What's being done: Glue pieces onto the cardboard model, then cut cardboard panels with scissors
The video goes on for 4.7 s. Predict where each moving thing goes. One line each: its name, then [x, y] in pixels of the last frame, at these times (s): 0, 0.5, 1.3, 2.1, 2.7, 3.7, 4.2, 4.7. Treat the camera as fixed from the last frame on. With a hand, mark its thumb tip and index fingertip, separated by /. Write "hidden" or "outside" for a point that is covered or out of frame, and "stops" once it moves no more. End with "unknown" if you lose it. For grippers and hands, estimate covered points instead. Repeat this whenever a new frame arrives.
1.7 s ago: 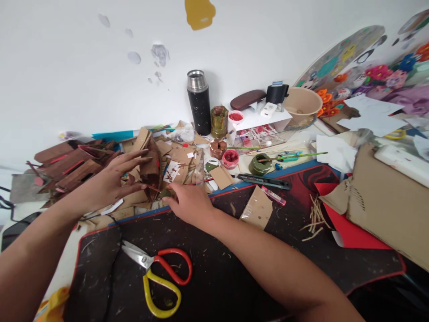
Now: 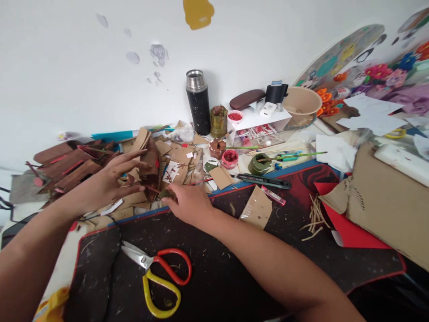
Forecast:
left hand: [146, 186]/[149, 168] [144, 186]/[149, 170] [141, 186]/[142, 182] [145, 188]/[148, 185] [145, 188]/[148, 186] [145, 187]/[146, 186] [141, 184]/[142, 181] [142, 176]/[144, 164]

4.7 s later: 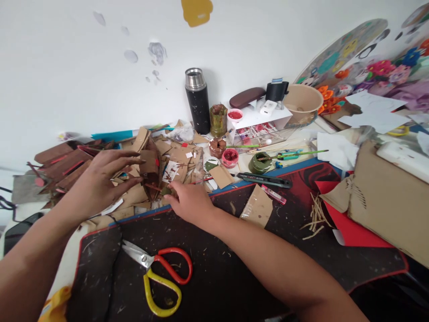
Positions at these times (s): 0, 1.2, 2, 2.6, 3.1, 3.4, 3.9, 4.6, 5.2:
left hand: [141, 176]/[144, 164] [148, 181]/[154, 160] [148, 181]/[154, 161] [140, 183]/[142, 175] [143, 187]/[147, 181] [143, 186]/[147, 180] [147, 186]/[150, 183] stops

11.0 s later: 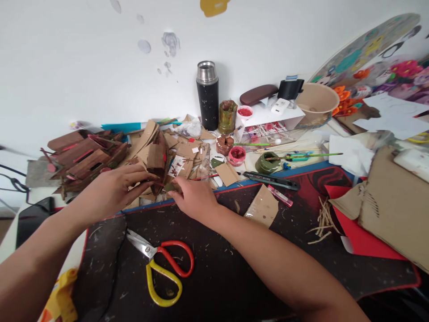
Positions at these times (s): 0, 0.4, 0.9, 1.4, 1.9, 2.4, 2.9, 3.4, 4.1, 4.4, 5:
left hand: [152, 184]/[159, 181] [154, 183]/[160, 180] [154, 183]/[159, 180] [154, 184]/[159, 180] [141, 179]/[147, 172] [142, 179]/[147, 172] [140, 189]/[136, 181] [148, 198]/[144, 195] unknown
right hand: [169, 192]/[174, 184] [170, 192]/[173, 184] [169, 193]/[174, 184] [169, 192]/[173, 184] [169, 192]/[173, 184] [170, 192]/[174, 184] [170, 191]/[173, 184] [175, 187]/[175, 182] stops

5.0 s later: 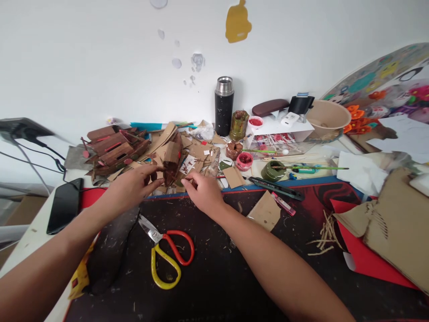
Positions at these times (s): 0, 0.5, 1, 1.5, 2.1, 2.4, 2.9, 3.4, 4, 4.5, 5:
brown cardboard boat model: [172, 158] [172, 158] [171, 158] [170, 156] [168, 151] [169, 149] [171, 147] [169, 143] stops
left hand: [163, 177]/[165, 170] [166, 181]/[156, 161] [171, 185]/[159, 163] [164, 181]/[155, 174] [156, 172]/[148, 169] [153, 169]/[146, 165] [151, 162]/[144, 156] [52, 118]/[91, 115] [50, 111]/[94, 106] [146, 132]/[162, 145] [152, 149]/[163, 161]
right hand: [183, 181]/[184, 181] [183, 181]/[184, 181] [182, 182]/[183, 182] [181, 183]/[183, 183] [180, 185]/[183, 185] [179, 186]/[182, 185] [179, 187]/[182, 186] [179, 187]/[183, 187] [178, 187]/[182, 187] [155, 211]/[163, 208] [149, 219]/[161, 226]

